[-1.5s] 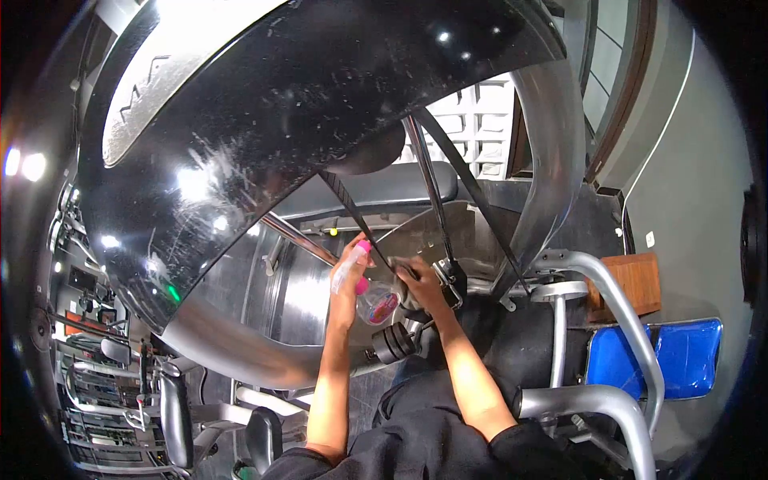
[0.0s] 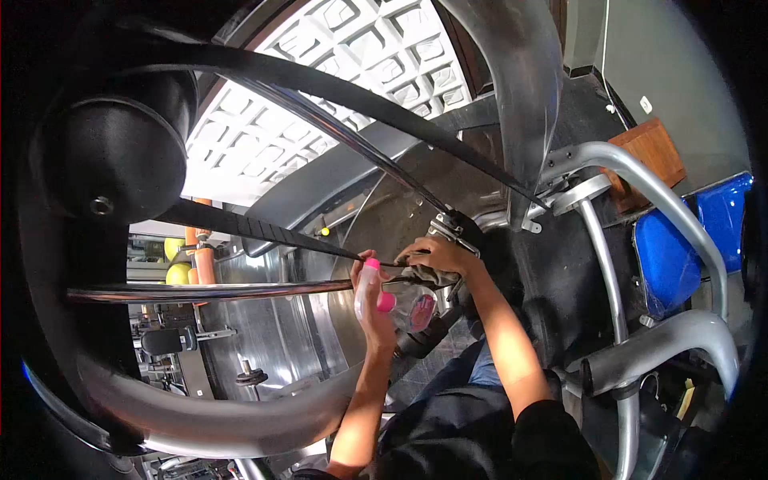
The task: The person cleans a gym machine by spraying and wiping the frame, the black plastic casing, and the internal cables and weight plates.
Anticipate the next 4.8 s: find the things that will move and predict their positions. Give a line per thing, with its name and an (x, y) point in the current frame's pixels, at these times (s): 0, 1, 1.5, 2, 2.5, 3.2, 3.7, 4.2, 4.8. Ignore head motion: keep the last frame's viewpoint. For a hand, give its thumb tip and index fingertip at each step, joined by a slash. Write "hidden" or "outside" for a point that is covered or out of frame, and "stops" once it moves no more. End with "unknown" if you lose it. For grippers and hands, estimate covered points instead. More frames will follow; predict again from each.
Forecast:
clear spray bottle with pink nozzle: (394, 300) (386, 299) (380, 301) (376, 298) (357, 345) (324, 368) (303, 383) (290, 385) (274, 380)
olive-gray cleaning cloth: (422, 272) (434, 282) (412, 273) (421, 272) (408, 257) (382, 240) (267, 221) (292, 219) (330, 224)
left hand: (372, 274)/(372, 254) (377, 271)/(383, 264) (370, 273)/(372, 251) (351, 261)/(360, 248) (343, 314)/(355, 301) (299, 345)/(323, 330) (271, 358)/(301, 339) (262, 359)/(286, 351) (244, 352)/(269, 343)
right hand: (409, 260)/(401, 253) (435, 256)/(438, 253) (417, 257)/(407, 255) (412, 251)/(413, 252) (397, 253)/(413, 246) (369, 237)/(383, 231) (254, 223)/(262, 208) (282, 219)/(289, 209) (315, 226)/(327, 217)

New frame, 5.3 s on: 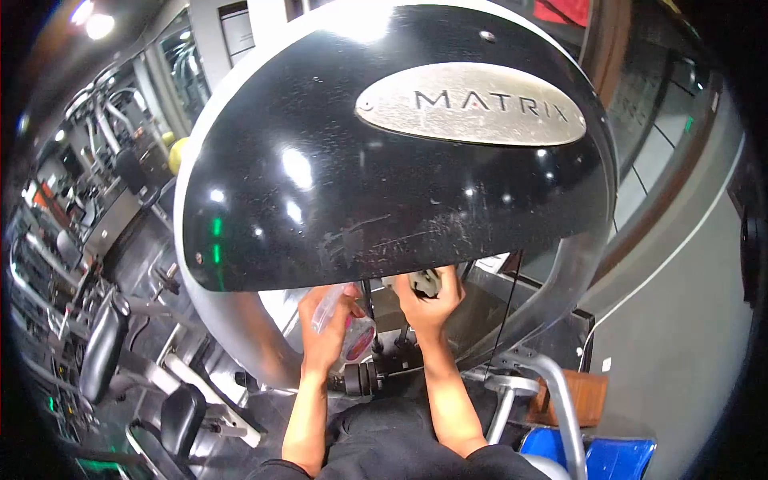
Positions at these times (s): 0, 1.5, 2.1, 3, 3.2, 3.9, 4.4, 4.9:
clear spray bottle with pink nozzle: (346, 322) (330, 345) (332, 341) (321, 354) (321, 353) (332, 356) stops
olive-gray cleaning cloth: (424, 283) (369, 292) (363, 300) (354, 270) (357, 259) (363, 298) (371, 332) (375, 295)
left hand: (349, 284)/(354, 290) (327, 300)/(338, 313) (331, 302)/(340, 308) (327, 330)/(336, 329) (327, 331)/(336, 332) (336, 327)/(343, 330) stops
right hand: (398, 263)/(415, 259) (369, 276)/(375, 265) (372, 248)/(365, 252) (344, 273)/(343, 254) (339, 244)/(340, 226) (357, 289)/(362, 275) (381, 307)/(381, 305) (372, 263)/(363, 271)

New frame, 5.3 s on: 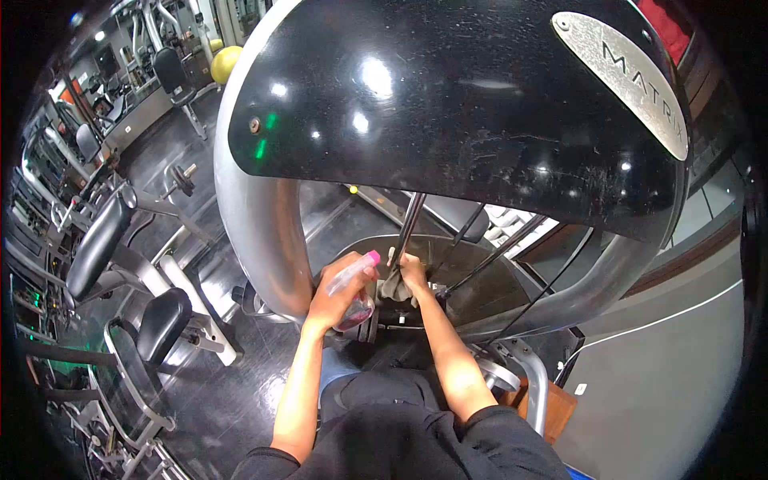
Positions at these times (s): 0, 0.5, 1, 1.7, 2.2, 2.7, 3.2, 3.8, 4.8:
clear spray bottle with pink nozzle: (354, 292) (354, 291) (354, 294) (352, 298) (352, 304) (351, 304) (357, 292) (357, 276) (359, 336)
olive-gray cleaning cloth: (394, 281) (403, 248) (400, 269) (394, 282) (395, 255) (391, 287) (405, 270) (414, 297) (402, 351)
left hand: (371, 266)/(373, 272) (370, 264)/(372, 272) (369, 266)/(372, 272) (374, 271)/(374, 279) (363, 270)/(369, 279) (367, 270)/(369, 279) (371, 255)/(376, 266) (379, 252)/(382, 265) (393, 305)/(396, 313)
right hand: (397, 244)/(388, 258) (409, 234)/(420, 226) (397, 264)/(413, 249) (384, 280)/(381, 269) (416, 240)/(417, 236) (394, 260)/(385, 264) (415, 233)/(403, 232) (423, 263)/(412, 262) (436, 339)/(432, 336)

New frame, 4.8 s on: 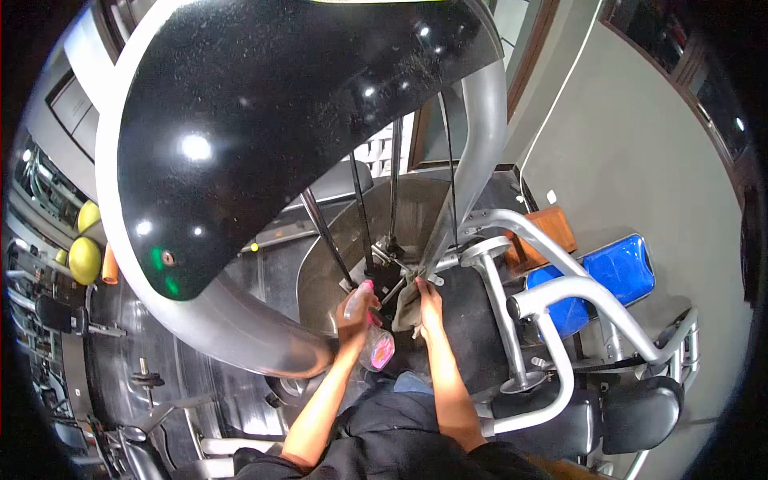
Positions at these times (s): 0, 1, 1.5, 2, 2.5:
clear spray bottle with pink nozzle: (371, 330) (364, 376) (349, 379) stops
olive-gray cleaning cloth: (408, 307) (392, 323) (356, 338) (348, 320) (351, 303)
left hand: (367, 286)/(374, 289) (365, 349)/(366, 349) (360, 370)/(356, 365) (361, 378)/(363, 372) (361, 378)/(361, 373)
right hand: (419, 274)/(413, 276) (390, 311)/(400, 305) (353, 339)/(351, 327) (348, 318)/(350, 312) (350, 293)/(352, 293)

